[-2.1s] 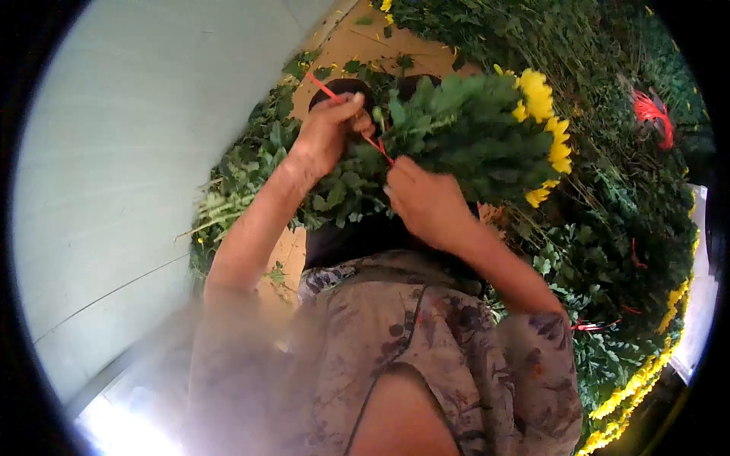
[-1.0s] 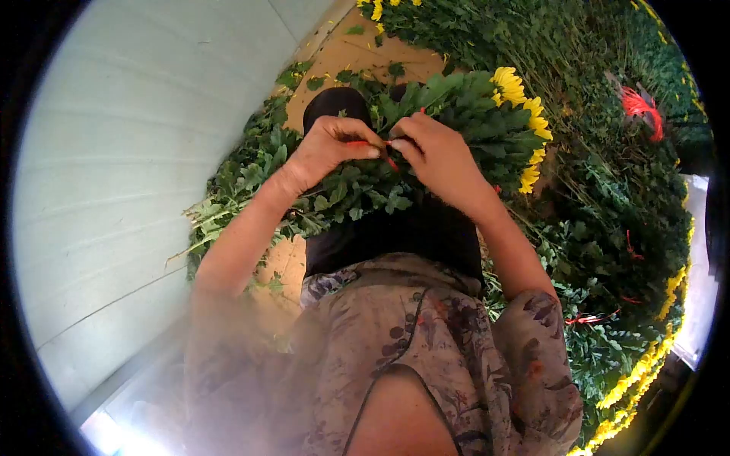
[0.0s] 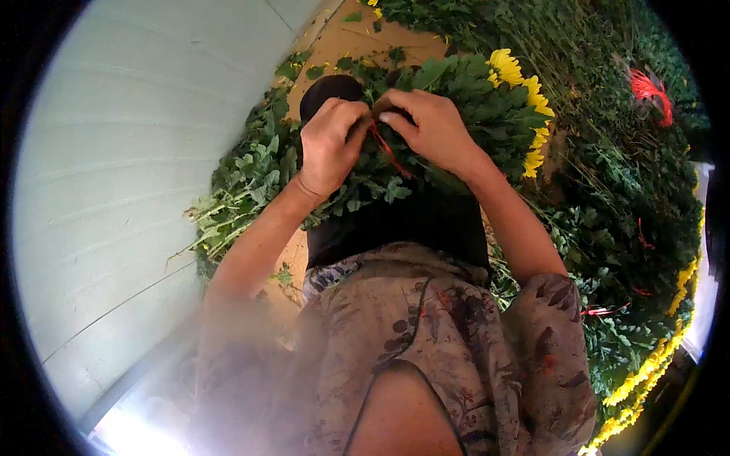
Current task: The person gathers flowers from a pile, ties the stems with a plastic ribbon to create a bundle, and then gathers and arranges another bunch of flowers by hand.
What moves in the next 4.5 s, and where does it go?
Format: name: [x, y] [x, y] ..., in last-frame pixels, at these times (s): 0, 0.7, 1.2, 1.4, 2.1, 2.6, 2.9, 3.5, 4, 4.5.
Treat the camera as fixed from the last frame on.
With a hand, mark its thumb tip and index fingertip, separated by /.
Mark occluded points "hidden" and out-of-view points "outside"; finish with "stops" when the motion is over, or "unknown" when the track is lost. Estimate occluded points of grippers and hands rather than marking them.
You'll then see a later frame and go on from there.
yellow chrysanthemum bundle: [399, 148] [372, 139] [338, 160] [341, 155] [316, 153] [294, 179] [331, 158] [344, 164] [422, 125] [508, 120]
red plastic ribbon: [381, 139] [381, 130] [400, 135] [420, 119] [411, 123] [405, 126] [411, 132] [416, 139] [388, 151] [448, 129]
left hand: [364, 120]/[365, 109] [363, 162]/[376, 145] [275, 233]/[229, 195] [239, 257]/[190, 216] [241, 244]/[239, 228] [185, 257]/[189, 243] [184, 234]/[187, 237] [202, 203]/[200, 206] [133, 127]/[137, 137] [144, 125]/[149, 132]
right hand: [385, 123]/[384, 107] [388, 118]/[396, 91] [435, 165]/[385, 106] [452, 157]/[405, 98] [439, 146]/[405, 93] [425, 165]/[390, 107] [439, 165]/[396, 113] [447, 161]/[399, 113] [427, 161]/[401, 131] [490, 137]/[482, 112]

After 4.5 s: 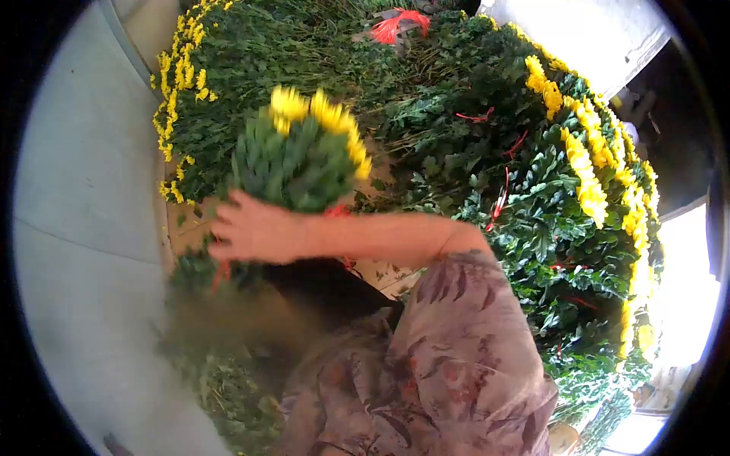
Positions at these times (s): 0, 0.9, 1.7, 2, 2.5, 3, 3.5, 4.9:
yellow chrysanthemum bundle: [262, 217] [449, 154] hidden hidden hidden hidden hidden hidden
bunch of loose yellow chrysanthemums: hidden hidden [221, 153] [225, 161] [228, 155] [219, 168] [221, 206] [219, 201]
left hand: [117, 386]/[124, 390] [242, 432]/[240, 429] [203, 202]/[210, 207] [217, 170]/[217, 171] [224, 169]/[233, 170] [219, 189]/[222, 188] [210, 215]/[215, 214] [196, 252]/[198, 255]
right hand: [248, 247]/[226, 244] [439, 123]/[429, 94] [276, 138]/[270, 110] [275, 133]/[272, 112] [264, 142]/[259, 121] [252, 149]/[249, 136] [242, 127]/[238, 106] [253, 202]/[235, 188]

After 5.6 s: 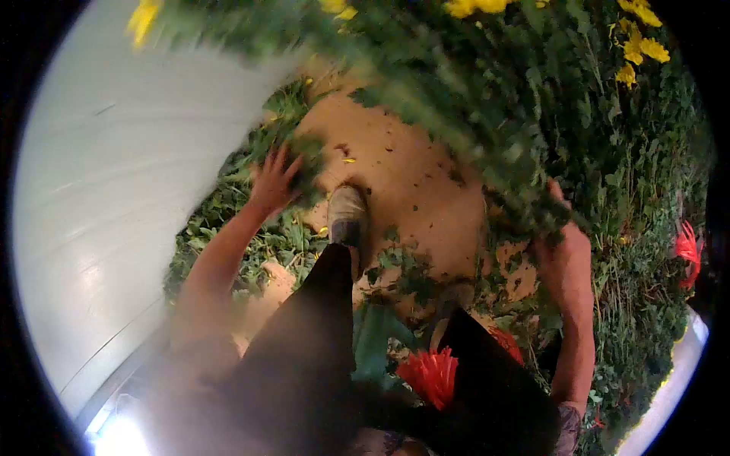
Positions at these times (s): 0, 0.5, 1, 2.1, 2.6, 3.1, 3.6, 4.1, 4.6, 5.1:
bunch of loose yellow chrysanthemums: [445, 103] [387, 184] [410, 158] [381, 201] [375, 200] [338, 199] [314, 208] [293, 224] [301, 216] [324, 207]
left hand: [304, 193]/[306, 156] [359, 204]/[377, 180] [392, 149]/[396, 147] [337, 180]/[347, 178] [357, 195]/[369, 201] [332, 203]/[345, 198] [346, 226]/[358, 216] [299, 213]/[324, 217] [308, 211]/[305, 198] [326, 223]/[332, 215]
right hand: [540, 238]/[550, 187] [481, 294]/[478, 234] [557, 189]/[554, 197] [510, 223]/[519, 219] [481, 254]/[489, 242] [401, 240]/[407, 221] [393, 218]/[392, 221] [363, 231]/[365, 214] [403, 248]/[402, 231] [410, 213]/[416, 194]

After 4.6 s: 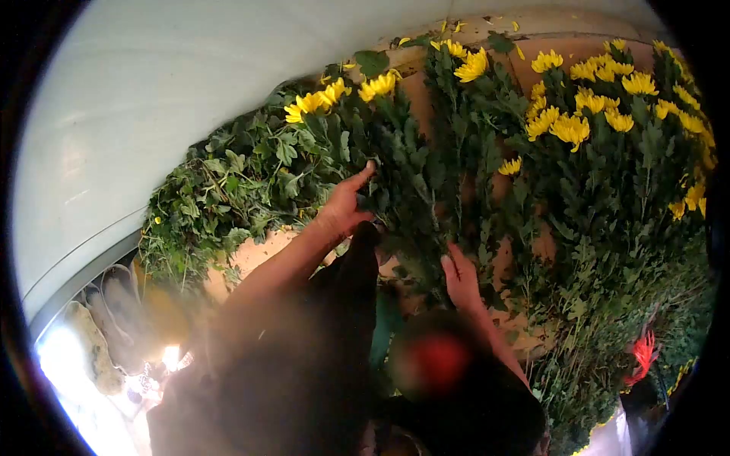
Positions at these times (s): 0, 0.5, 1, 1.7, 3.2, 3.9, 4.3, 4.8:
bunch of loose yellow chrysanthemums: [371, 188] [392, 187] [392, 183] [409, 180] [390, 198] [380, 195] [382, 186] [426, 172]
yellow chrysanthemum stem: hidden hidden hidden hidden [541, 190] [508, 151] [457, 145] [437, 156]
left hand: [385, 188]/[375, 167] [382, 201]/[390, 194] [377, 216]/[383, 188] [399, 200]/[406, 179] [386, 216]/[403, 198] [383, 199]/[392, 204] [382, 209]/[387, 193] [397, 152]/[431, 157]
right hand: [449, 257]/[452, 240] [479, 233]/[491, 218] [495, 221]/[512, 204] [450, 257]/[464, 233] [520, 246]/[536, 232] [507, 195]/[520, 177] [455, 215]/[478, 180] [463, 252]/[471, 215]

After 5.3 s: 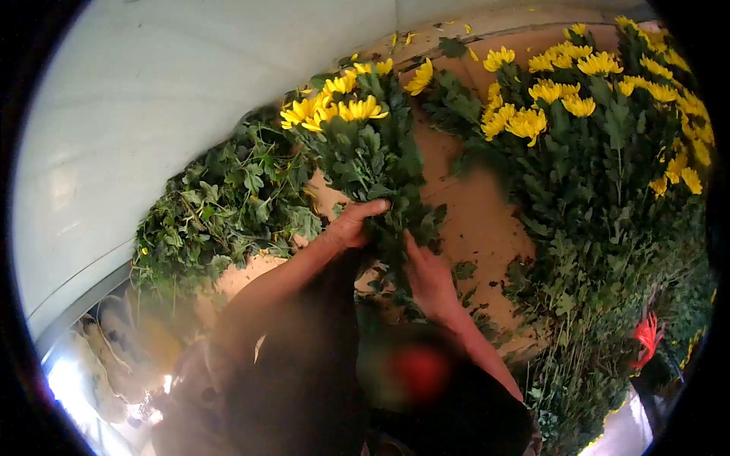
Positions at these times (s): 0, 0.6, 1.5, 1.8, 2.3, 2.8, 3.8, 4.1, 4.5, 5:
bunch of loose yellow chrysanthemums: [379, 188] [355, 196] [364, 204] [362, 194] [377, 193] [350, 194] [371, 199] [374, 199] [377, 193] [373, 190]
yellow chrysanthemum stem: hidden [534, 189] [518, 181] [498, 174] [394, 181] hidden hidden hidden hidden hidden
yellow chrysanthemum stem: hidden hidden [461, 225] [461, 225] [463, 224] [464, 224] [472, 186] [472, 186] [472, 186] [409, 142]
yellow chrysanthemum stem: hidden hidden hidden hidden hidden hidden [591, 129] [511, 171] [493, 171] [434, 123]
left hand: [382, 202]/[399, 197] [358, 199]/[369, 191] [362, 197]/[371, 192] [368, 208]/[376, 198] [373, 201]/[391, 199] [342, 191]/[355, 191] [360, 192]/[370, 188] [361, 194]/[368, 190] [370, 190]/[378, 189] [386, 207]/[394, 195]
right hand: [410, 269]/[408, 234] [497, 208]/[510, 183] [510, 236]/[513, 225] [489, 249]/[490, 238] [415, 260]/[419, 232] [483, 258]/[504, 235] [602, 214]/[612, 198] [521, 241]/[530, 222] [482, 240]/[503, 220] [455, 244]/[471, 210]

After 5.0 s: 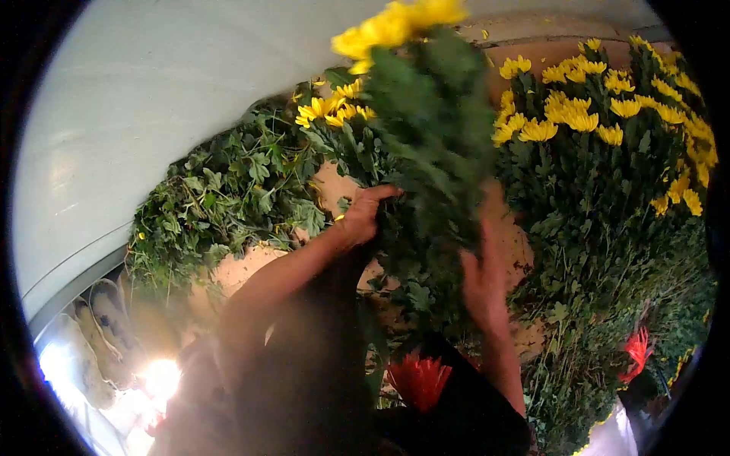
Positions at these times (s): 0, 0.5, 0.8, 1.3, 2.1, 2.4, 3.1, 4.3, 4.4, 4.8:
bunch of loose yellow chrysanthemums: [382, 188] [390, 181] [385, 180] [393, 189] [387, 189] [389, 191] [355, 203] [416, 215] [428, 218] hidden
yellow chrysanthemum stem: hidden hidden [552, 199] [527, 186] [421, 144] [421, 157] [634, 260] hidden hidden hidden
left hand: [395, 206]/[403, 194] [388, 220]/[399, 201] [381, 200]/[395, 192] [382, 204]/[391, 202] [381, 215]/[393, 214] [391, 218]/[402, 213] [360, 224]/[372, 212] [401, 260]/[411, 254] [416, 265]/[428, 256] outside/[524, 443]
right hand: [463, 248]/[481, 215] [421, 243]/[433, 213] [424, 252]/[435, 224] [536, 238]/[547, 216] [437, 237]/[436, 216] [447, 251]/[439, 223] [557, 337]/[637, 290] [663, 305]/[690, 279] unknown

